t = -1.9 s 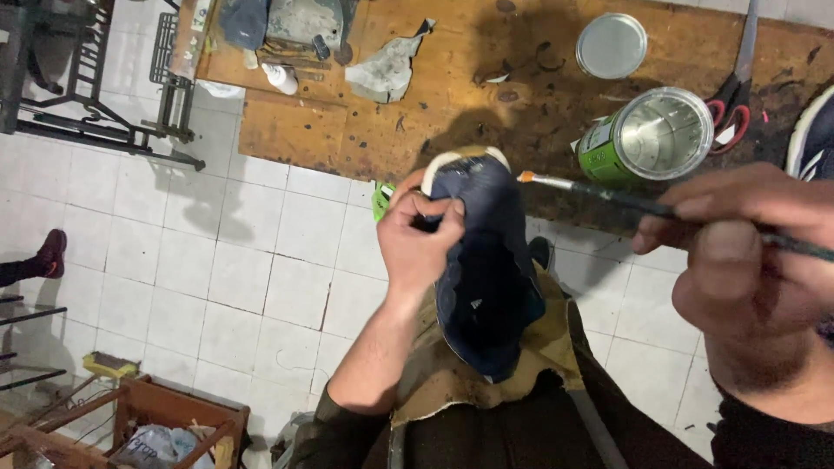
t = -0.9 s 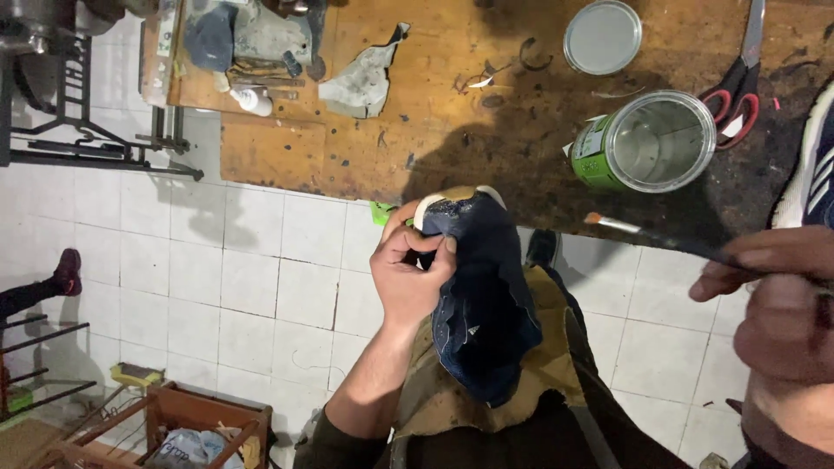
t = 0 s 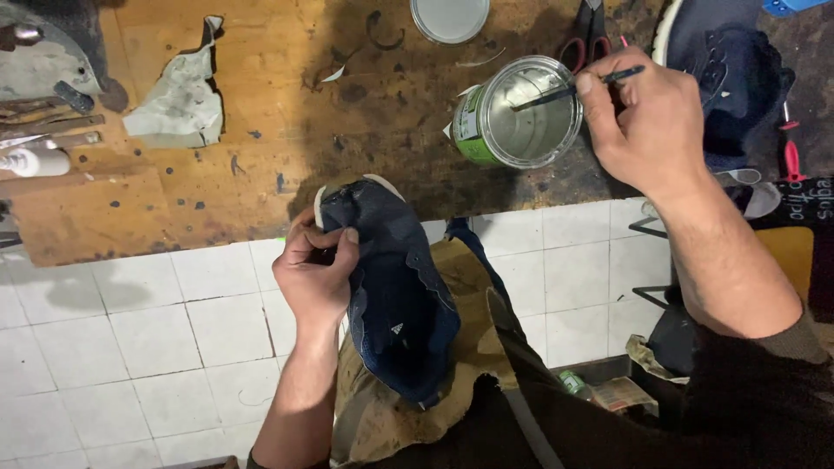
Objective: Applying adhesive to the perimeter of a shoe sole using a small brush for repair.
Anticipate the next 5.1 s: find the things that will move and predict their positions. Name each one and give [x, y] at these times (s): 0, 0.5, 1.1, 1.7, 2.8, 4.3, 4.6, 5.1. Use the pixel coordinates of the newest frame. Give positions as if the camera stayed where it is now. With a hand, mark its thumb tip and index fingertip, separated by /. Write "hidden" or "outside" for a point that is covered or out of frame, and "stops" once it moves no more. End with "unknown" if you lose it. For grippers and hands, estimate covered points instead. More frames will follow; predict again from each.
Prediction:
navy sneaker with white sole: [395, 287] [400, 284] [417, 316] [424, 302] [375, 458] [365, 457] [368, 459] [378, 459]
thin dark-handled brush: [573, 89] [598, 87] outside [531, 240] outside [566, 410] [566, 411] [588, 412]
left hand: [350, 231]/[342, 246] [362, 227]/[354, 243] [392, 247]/[385, 252] [398, 226]/[391, 231] [344, 370]/[325, 378] [345, 368]/[325, 377] [349, 368]/[329, 379] [355, 369]/[336, 380]
right hand: [586, 78]/[595, 78] [615, 71]/[606, 102] outside [558, 293]/[544, 244] outside [592, 425]/[580, 423] [574, 413]/[577, 423] [603, 442]/[604, 425]

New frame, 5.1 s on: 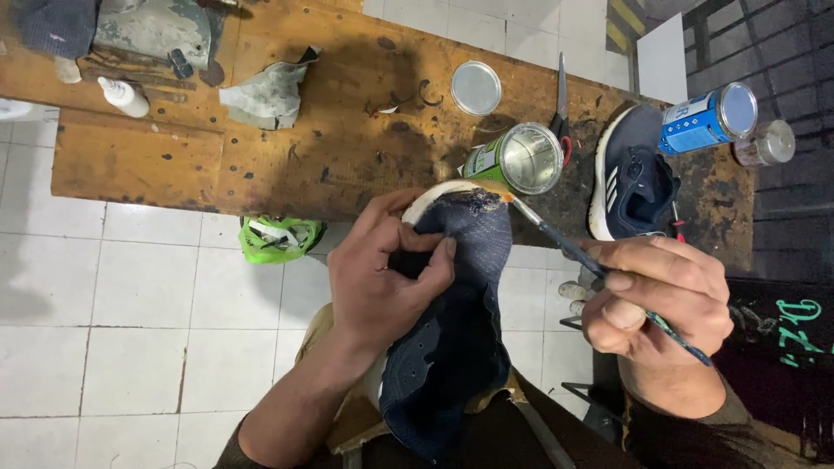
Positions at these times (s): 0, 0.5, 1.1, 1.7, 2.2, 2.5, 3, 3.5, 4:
thin dark-handled brush: [605, 276] [599, 288] [619, 278] [599, 290] [589, 291] [569, 294] [598, 293] [573, 295] [572, 299]
right hand: [617, 286]/[613, 290] [619, 310]/[608, 293] [636, 303]/[622, 280] [623, 294]/[611, 301] [589, 304]/[598, 300] [577, 292]/[576, 309] [601, 312]/[604, 296] [568, 303]/[571, 305] [573, 300]/[579, 311]

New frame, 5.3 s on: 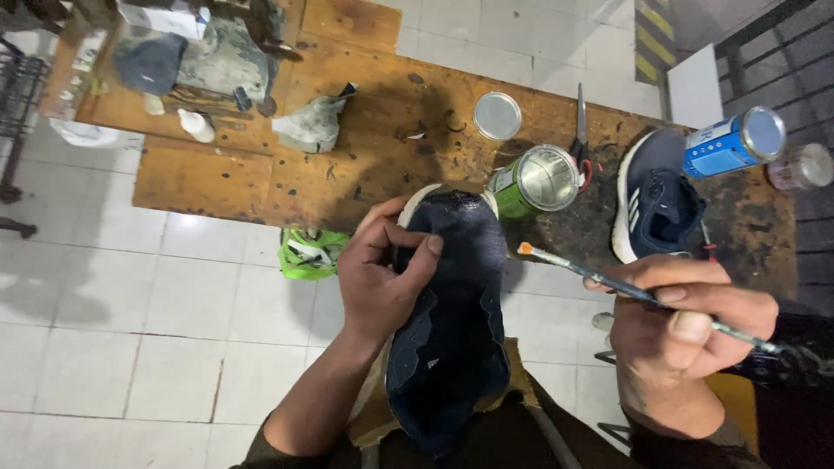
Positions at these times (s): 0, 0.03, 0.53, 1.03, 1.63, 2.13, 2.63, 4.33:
navy sneaker with white sole: [451, 317] [452, 316] [473, 304] [518, 283] [524, 279] [553, 262] [543, 257] [577, 252]
thin dark-handled brush: [649, 298] [651, 296] [675, 251] [679, 204] [670, 200] [653, 162] [578, 165] [674, 149]
left hand: [432, 238]/[423, 247] [432, 238]/[423, 247] [440, 234]/[426, 247] [474, 223]/[465, 236] [481, 223]/[468, 239] [506, 214]/[504, 223] [499, 217]/[491, 231] [538, 211]/[531, 224]
right hand: [688, 309]/[682, 302] [694, 305]/[685, 297] [734, 262]/[682, 255] [679, 204]/[686, 198] [691, 209]/[671, 196] [658, 147]/[642, 164] [576, 164]/[575, 159] [693, 135]/[671, 168]

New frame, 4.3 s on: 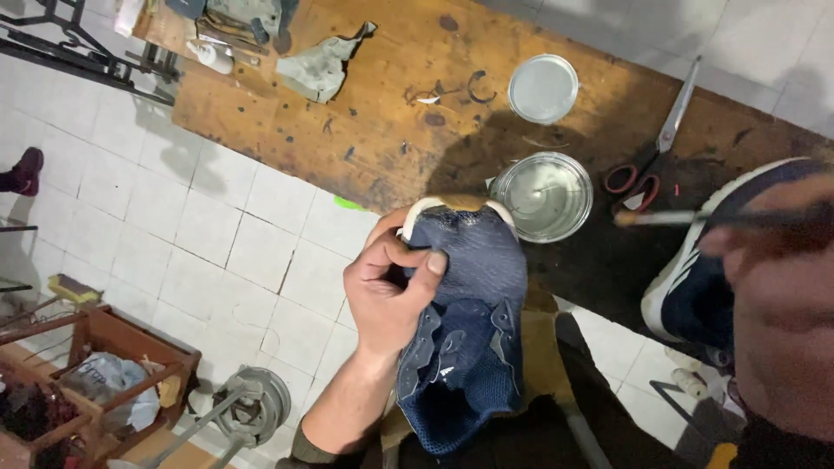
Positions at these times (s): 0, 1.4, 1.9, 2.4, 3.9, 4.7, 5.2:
thin dark-handled brush: [730, 218] [563, 319] [555, 317] [566, 312] [565, 313] [673, 294] [643, 291]
right hand: [781, 204]/[703, 245] [570, 348]/[583, 322] [560, 350]/[576, 317] [564, 336]/[578, 310] [561, 348]/[577, 312] [699, 280]/[596, 294] [642, 290]/[655, 270]

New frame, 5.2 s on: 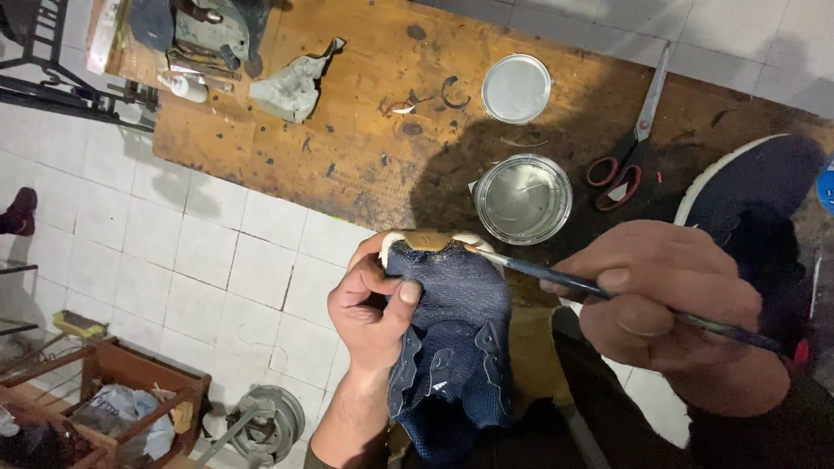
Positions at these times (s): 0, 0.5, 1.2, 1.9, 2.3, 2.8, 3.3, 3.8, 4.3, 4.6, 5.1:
navy sneaker with white sole: [451, 341] [451, 327] [449, 318] [448, 321] [448, 322] [444, 306] [444, 329] [435, 324] stops
thin dark-handled brush: [612, 296] [675, 240] [657, 207] [568, 237] [539, 234] [613, 245] [629, 211] [636, 201] [553, 187] [550, 187] [673, 166]
left hand: [410, 283]/[399, 295] [417, 266]/[406, 283] [422, 252]/[416, 261] [419, 247]/[413, 256] [421, 251]/[415, 260] [414, 233]/[409, 241] [412, 251]/[410, 254] [410, 256]/[401, 265] stops
right hand: [610, 296]/[623, 273] [706, 239]/[670, 256] [663, 185]/[653, 202] [570, 243]/[576, 226] [547, 245]/[557, 221] [675, 242]/[660, 249] [676, 191]/[661, 197] [648, 179]/[633, 193] [553, 183]/[555, 182] [552, 181]/[550, 180] [706, 143]/[682, 159]

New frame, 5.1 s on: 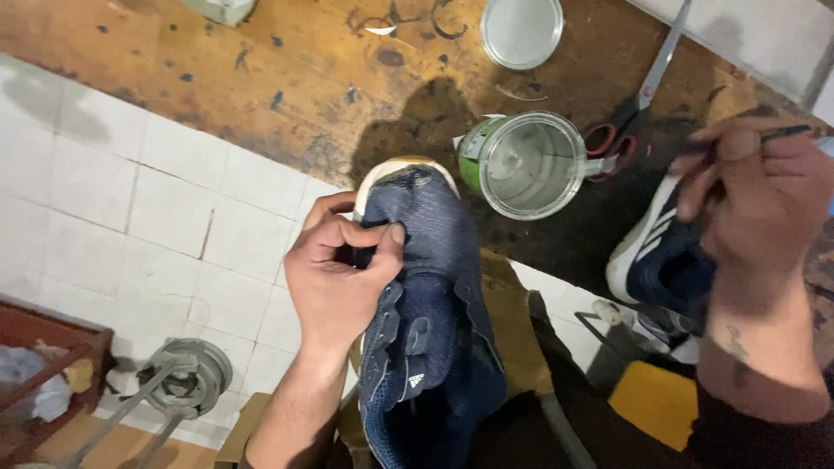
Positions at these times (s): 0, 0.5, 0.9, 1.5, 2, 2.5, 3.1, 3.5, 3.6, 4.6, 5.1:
navy sneaker with white sole: [427, 313] [438, 345] [442, 357] [437, 364] [432, 371] [434, 372] [431, 368] [431, 364] [431, 363] [433, 362] [433, 370]
thin dark-handled brush: [697, 149] [616, 294] [562, 292] [529, 293] [519, 305] [515, 305] [514, 305] [530, 307] [523, 300] [506, 302] [517, 303]
left hand: [397, 230]/[386, 245] [408, 254]/[396, 267] [418, 270]/[403, 284] [420, 277]/[404, 288] [420, 282]/[405, 289] [423, 282]/[409, 291] [419, 277]/[404, 288] [417, 274]/[399, 288] [419, 275]/[401, 288] [420, 271]/[403, 283] [420, 281]/[406, 296]
right hand: [746, 128]/[704, 141] [681, 314]/[673, 299] [593, 327]/[565, 294] [544, 329]/[518, 293] [537, 353]/[510, 317] [529, 342]/[502, 314] [529, 357]/[512, 319] [545, 363]/[529, 324] [537, 351]/[519, 316] [517, 360]/[510, 320] [542, 336]/[521, 305]

